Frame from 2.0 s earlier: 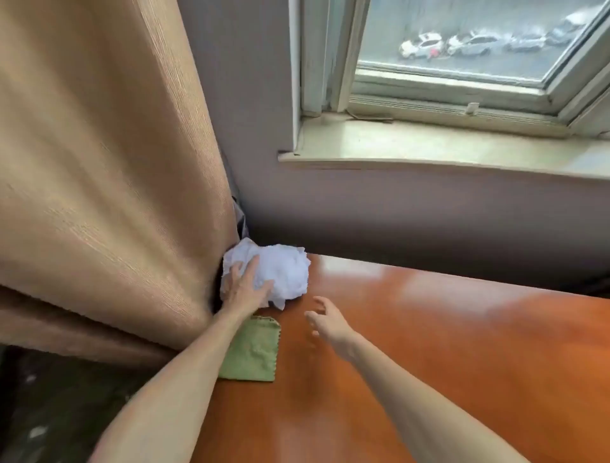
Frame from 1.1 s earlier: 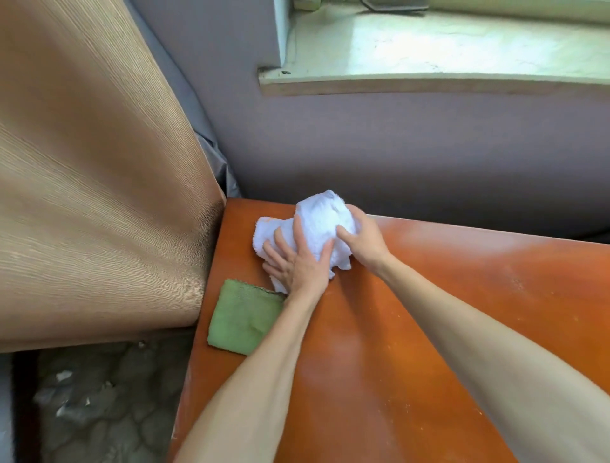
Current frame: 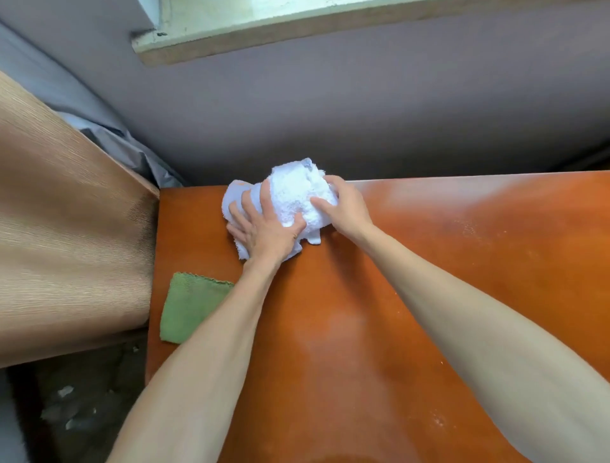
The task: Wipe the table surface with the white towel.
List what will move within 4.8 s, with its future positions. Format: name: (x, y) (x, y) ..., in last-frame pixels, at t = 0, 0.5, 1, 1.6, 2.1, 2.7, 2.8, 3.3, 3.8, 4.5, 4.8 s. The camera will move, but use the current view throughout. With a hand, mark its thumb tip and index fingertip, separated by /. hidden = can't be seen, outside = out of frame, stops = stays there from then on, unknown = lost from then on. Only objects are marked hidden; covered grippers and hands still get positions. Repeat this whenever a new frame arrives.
white towel: (282, 206) (354, 242) (256, 216) (320, 231) (342, 235) (342, 230) (375, 231) (334, 223) (345, 222) (450, 243) (409, 212)
left hand: (300, 216)/(266, 184) (396, 262)/(372, 213) (282, 212)/(247, 189) (351, 229)/(321, 202) (367, 238)/(343, 205) (367, 226)/(339, 199) (404, 233)/(377, 202) (360, 228)/(336, 193) (370, 216)/(343, 189) (472, 259)/(474, 217) (437, 215)/(415, 180)
right hand: (315, 199)/(322, 179) (388, 214)/(378, 191) (422, 253)/(418, 229) (425, 253)/(422, 229) (556, 268)/(568, 245) (549, 264)/(563, 243) (549, 263)/(564, 242) (555, 263)/(565, 243) stops

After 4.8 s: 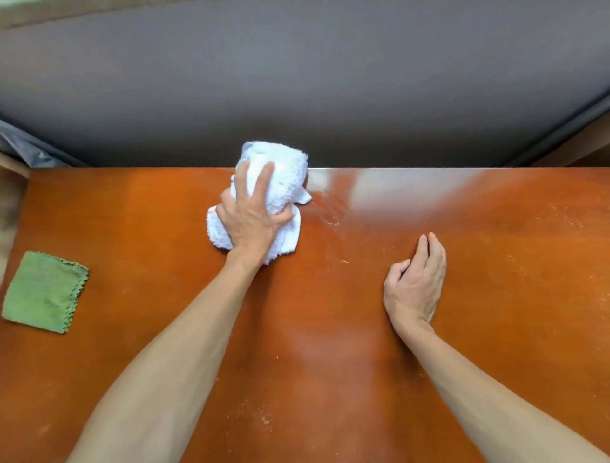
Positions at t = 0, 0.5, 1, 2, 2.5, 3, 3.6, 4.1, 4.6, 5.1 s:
white towel: (261, 200) (349, 269) (246, 215) (324, 209) (350, 216) (456, 226) (319, 225) (505, 218) (421, 212) (483, 244)
left hand: (291, 205)/(267, 167) (376, 281)/(365, 240) (272, 214)/(241, 183) (349, 216)/(328, 178) (375, 211)/(349, 180) (472, 251)/(477, 201) (341, 214)/(309, 189) (518, 259)/(539, 209) (452, 219)/(427, 177) (513, 248)/(482, 212)
right hand: (409, 261)/(427, 240) (413, 265)/(421, 239) (482, 293)/(482, 267) (484, 296)/(481, 267) (483, 296)/(478, 267) (484, 298)/(478, 273) (483, 296)/(475, 271) (484, 298)/(487, 278) (585, 293)/(572, 267) outside

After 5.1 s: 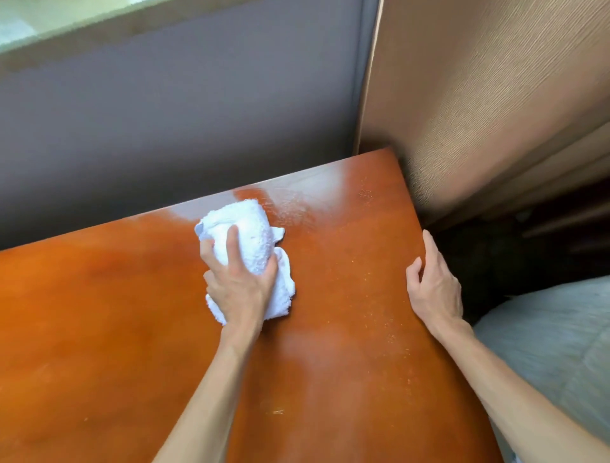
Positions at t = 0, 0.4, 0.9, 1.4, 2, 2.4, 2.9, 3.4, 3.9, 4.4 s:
white towel: (245, 260) (337, 244) (222, 227) (390, 223) (323, 186) (357, 217) (339, 287) (329, 215) (360, 343) (355, 254)
left hand: (277, 255)/(238, 231) (368, 248)/(341, 216) (250, 224)/(214, 195) (409, 250)/(412, 201) (346, 196)/(333, 152) (377, 245)/(380, 198) (376, 310)/(369, 257) (360, 234)/(351, 187) (386, 373)/(391, 316) (382, 284)/(377, 228)
right hand: (412, 260)/(425, 233) (410, 260)/(425, 234) (411, 260)/(425, 233) (413, 260)/(420, 240) (414, 260)/(422, 239) (416, 259)/(422, 239) (419, 260)/(424, 239) (417, 258)/(421, 240) (440, 276)/(429, 265) (435, 286)/(433, 265)

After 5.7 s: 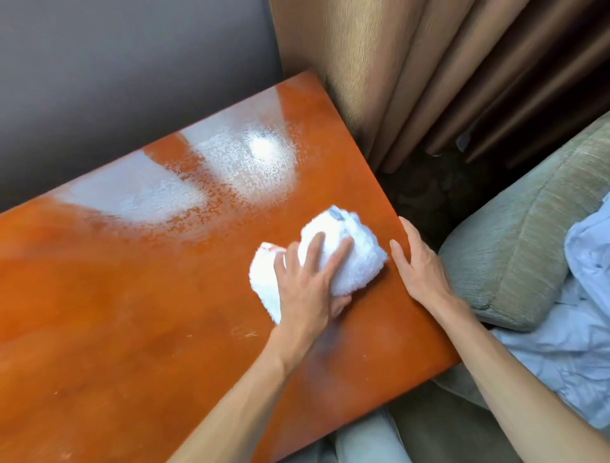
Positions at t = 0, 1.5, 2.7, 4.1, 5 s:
white towel: (317, 267) (329, 305) (376, 339) (370, 269) (285, 346)
left hand: (346, 296)/(343, 238) (358, 330)/(357, 273) (405, 364)/(404, 309) (399, 292)/(392, 238) (318, 363)/(300, 310)
right hand: (393, 243)/(399, 217) (398, 238)/(398, 237) (411, 253)/(401, 250) (424, 279)/(411, 286) (363, 254)/(376, 224)

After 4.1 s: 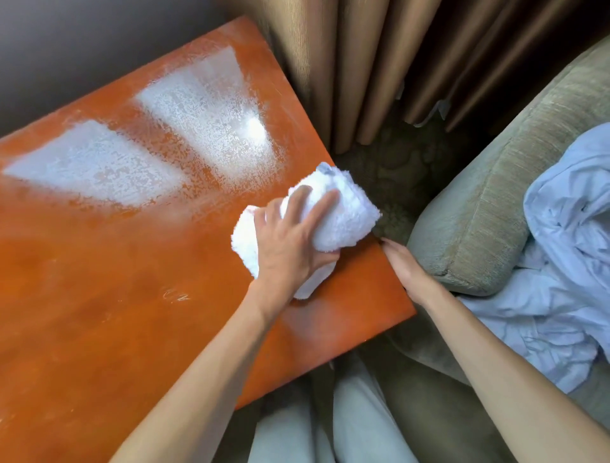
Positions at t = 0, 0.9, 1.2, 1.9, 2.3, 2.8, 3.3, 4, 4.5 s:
white towel: (305, 226) (214, 306) (120, 210) (202, 340) (105, 214) (161, 268) (96, 313) (32, 313) outside
left hand: (337, 251)/(327, 193) (251, 324)/(227, 269) (159, 222)/(118, 167) (233, 367)/(222, 318) (140, 224)/(102, 170) (200, 287)/(180, 231) (133, 330)/(101, 273) (78, 316)/(26, 276) (38, 326)/outside
right hand: (374, 241)/(360, 248) (302, 212)/(317, 181) (305, 211)/(320, 182) (309, 207)/(319, 179) (310, 209)/(320, 180) (308, 209)/(318, 178) (186, 232)/(182, 203) (177, 238)/(167, 211) (181, 237)/(171, 211)

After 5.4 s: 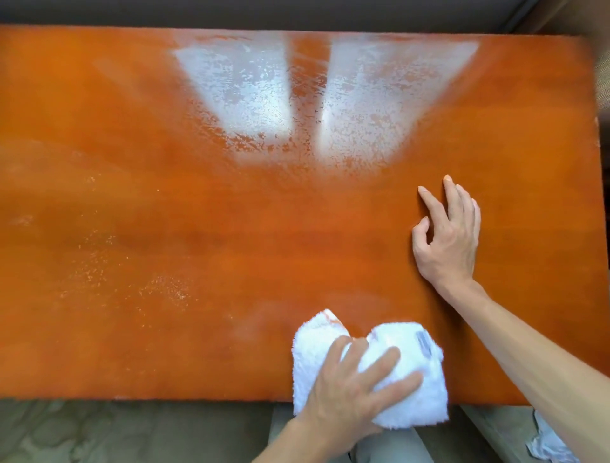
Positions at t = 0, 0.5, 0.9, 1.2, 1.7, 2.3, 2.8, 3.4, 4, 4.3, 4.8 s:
white towel: (369, 371) (308, 183) (319, 188) (308, 312) (172, 245) (134, 186) (209, 329) (138, 144) (187, 329) (135, 237) (165, 169)
left hand: (396, 385)/(416, 370) (334, 204)/(323, 139) (347, 209)/(333, 147) (334, 343)/(331, 280) (203, 257)/(178, 200) (175, 190)/(124, 141) (237, 353)/(234, 305) (176, 150)/(138, 91) (209, 366)/(212, 306) (166, 258)/(149, 193) (202, 196)/(192, 134)
right hand: (426, 217)/(427, 186) (426, 216)/(425, 186) (427, 218)/(424, 188) (393, 212)/(389, 186) (283, 220)/(272, 200) (283, 217)/(272, 198) (285, 216)/(273, 197) stops

